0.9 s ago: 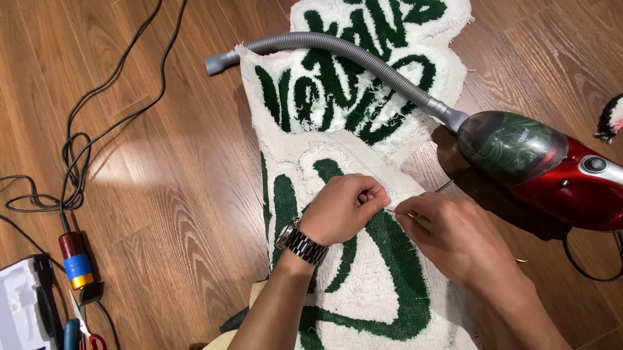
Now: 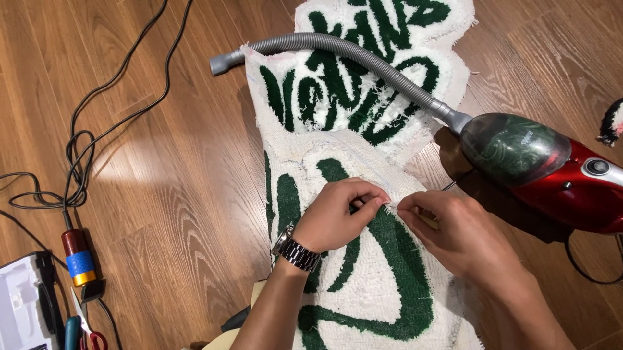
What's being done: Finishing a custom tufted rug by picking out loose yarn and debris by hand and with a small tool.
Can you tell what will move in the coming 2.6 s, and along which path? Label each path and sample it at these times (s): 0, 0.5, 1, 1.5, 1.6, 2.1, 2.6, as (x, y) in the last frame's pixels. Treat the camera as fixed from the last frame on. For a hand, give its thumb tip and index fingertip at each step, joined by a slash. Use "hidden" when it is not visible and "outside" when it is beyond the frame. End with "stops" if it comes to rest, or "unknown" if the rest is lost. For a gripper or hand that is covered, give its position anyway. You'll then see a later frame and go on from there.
left hand: (376, 204)/(385, 203) (385, 209)/(383, 211) (382, 213)/(381, 218) (384, 237)/(392, 222) (391, 233)/(394, 223) (390, 230)/(394, 221) (386, 221)/(386, 212)

